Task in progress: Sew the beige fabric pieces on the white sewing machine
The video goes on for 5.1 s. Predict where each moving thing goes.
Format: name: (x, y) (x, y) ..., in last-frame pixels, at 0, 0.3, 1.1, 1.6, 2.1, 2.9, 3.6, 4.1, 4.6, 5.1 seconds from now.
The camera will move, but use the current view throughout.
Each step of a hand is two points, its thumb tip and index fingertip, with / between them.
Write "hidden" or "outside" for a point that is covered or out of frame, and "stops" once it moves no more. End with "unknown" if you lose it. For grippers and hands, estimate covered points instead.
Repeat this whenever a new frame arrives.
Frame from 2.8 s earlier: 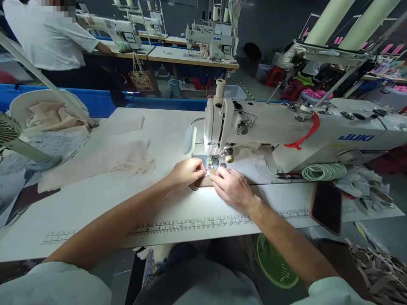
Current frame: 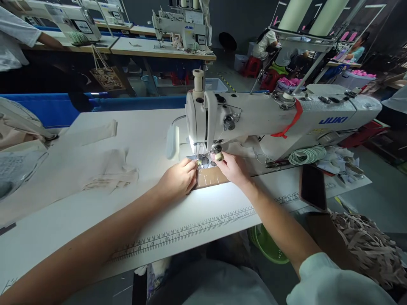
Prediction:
beige fabric piece: (155, 188) (148, 187) (160, 198) (113, 211) (113, 211) (113, 211) (113, 211) (113, 211) (112, 206) (114, 203)
beige fabric piece: hidden hidden hidden (54, 186) (47, 204) (158, 213) (169, 212) (169, 213) (155, 196) (155, 190)
small white fabric tab: (200, 164) (196, 164) (183, 185) (186, 183) (188, 182) (189, 180) (199, 173) (199, 173) hidden hidden
right hand: (212, 156)/(216, 164) (210, 165)/(215, 174) (191, 182)/(186, 180) (197, 182)/(201, 184) unknown

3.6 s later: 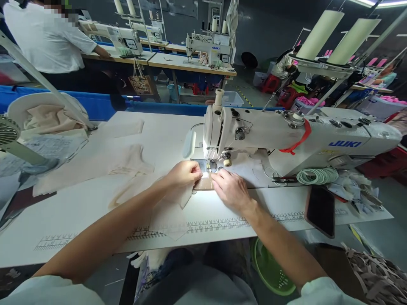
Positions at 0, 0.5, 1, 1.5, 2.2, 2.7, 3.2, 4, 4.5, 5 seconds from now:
beige fabric piece: (130, 188) (130, 188) (131, 191) (132, 189) (135, 190) (136, 190) (137, 188) (179, 301) (171, 253) hidden
beige fabric piece: (175, 208) (175, 208) (165, 191) (165, 186) (164, 183) (164, 183) (165, 180) (67, 274) (154, 258) hidden
left hand: (200, 174)/(196, 178) (202, 174)/(196, 178) (201, 179)/(204, 181) (202, 182)/(206, 181) (204, 179)/(207, 179) (204, 179)/(205, 181) (205, 177)/(208, 177) (109, 249)/(97, 263) (154, 250)/(144, 257) unknown
right hand: (214, 181)/(211, 180) (214, 181)/(209, 179) (211, 183)/(209, 183) (222, 173)/(214, 170) (221, 167)/(218, 170) (222, 163)/(223, 171) (223, 162)/(225, 173) (184, 290)/(186, 290) (201, 236)/(205, 242) (255, 180)/(255, 182)

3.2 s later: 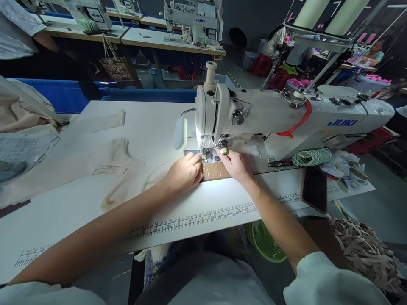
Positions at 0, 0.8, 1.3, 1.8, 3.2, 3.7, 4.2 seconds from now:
beige fabric piece: (126, 186) (183, 298) (171, 249) hidden hidden hidden hidden
beige fabric piece: (158, 175) (58, 285) (156, 251) hidden hidden hidden hidden
beige fabric piece: hidden hidden hidden hidden (118, 172) (114, 171) (91, 168)
small white fabric tab: hidden hidden hidden (245, 164) (198, 168) stops
left hand: (201, 168)/(204, 167) (104, 253)/(93, 268) (155, 244)/(146, 251) unknown
right hand: (218, 151)/(222, 162) (190, 279)/(192, 278) (201, 225)/(206, 229) (252, 167)/(252, 168) (208, 167)/(203, 167) (214, 169)/(208, 171) (215, 169)/(209, 171)

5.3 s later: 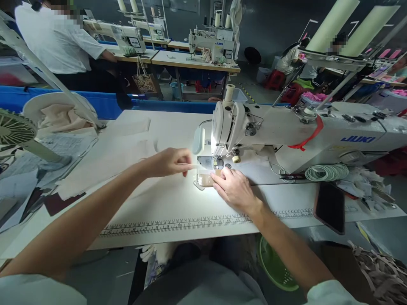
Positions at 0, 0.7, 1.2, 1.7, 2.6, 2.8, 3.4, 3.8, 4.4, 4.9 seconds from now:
beige fabric piece: (162, 180) (181, 186) (181, 186) (172, 176) (174, 175) (173, 175) (178, 171) (176, 172) (192, 185) (149, 195)
small white fabric tab: (209, 175) (211, 174) (213, 173) (216, 169) (216, 167) (217, 167) (216, 166) (216, 166) (206, 172) (204, 178)
left hand: (194, 168)/(186, 169) (210, 169)/(207, 172) (210, 169)/(207, 171) (211, 171)/(212, 175) (212, 175)/(214, 173) (212, 176)/(213, 175) (212, 175)/(211, 176) (211, 171)/(212, 172) (200, 173)/(192, 182) (160, 170)/(162, 171)
right hand: (213, 181)/(211, 173) (215, 181)/(213, 176) (220, 180)/(218, 179) (215, 180)/(214, 178) (227, 172)/(223, 173) (227, 172)/(223, 172) (227, 159)/(228, 167) (228, 160)/(231, 169) (205, 178)/(210, 178) (214, 173)/(213, 178)

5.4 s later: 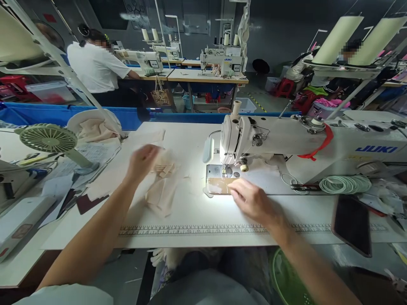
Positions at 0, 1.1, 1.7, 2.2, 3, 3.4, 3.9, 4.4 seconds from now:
beige fabric piece: (162, 195) (162, 195) (162, 195) (169, 188) (168, 190) stops
beige fabric piece: hidden (194, 196) (193, 196) (189, 184) (190, 185) (191, 184) stops
small white fabric tab: (218, 188) (222, 180) (222, 180) hidden hidden hidden hidden hidden
right hand: (232, 189)/(226, 190) (225, 191)/(221, 186) (229, 186)/(225, 183) (226, 187)/(224, 186) (237, 182)/(230, 179) (236, 178)/(231, 176) (235, 168)/(236, 178) (238, 169)/(237, 179)

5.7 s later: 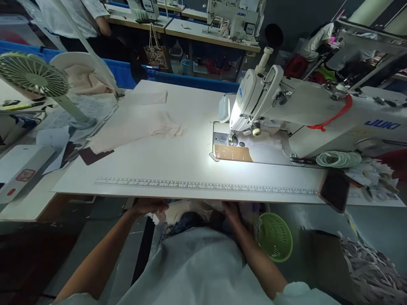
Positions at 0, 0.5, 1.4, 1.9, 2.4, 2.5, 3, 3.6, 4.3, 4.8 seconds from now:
beige fabric piece: (137, 130) (137, 130) (137, 130) (137, 130) (137, 130) (137, 130) (141, 130) (138, 129) (171, 145) (191, 160)
small white fabric tab: hidden (257, 151) (255, 144) (261, 141) (257, 151) (258, 151) (259, 150) (259, 151) (223, 148) (226, 149)
right hand: (216, 199)/(214, 199) (264, 152)/(257, 151) (259, 145)/(257, 146) (263, 145)/(265, 148) (263, 147)/(262, 150) (265, 146)/(263, 148) (270, 142)/(267, 143) (270, 143)/(266, 143) (230, 158)/(226, 153) (231, 156)/(227, 153)

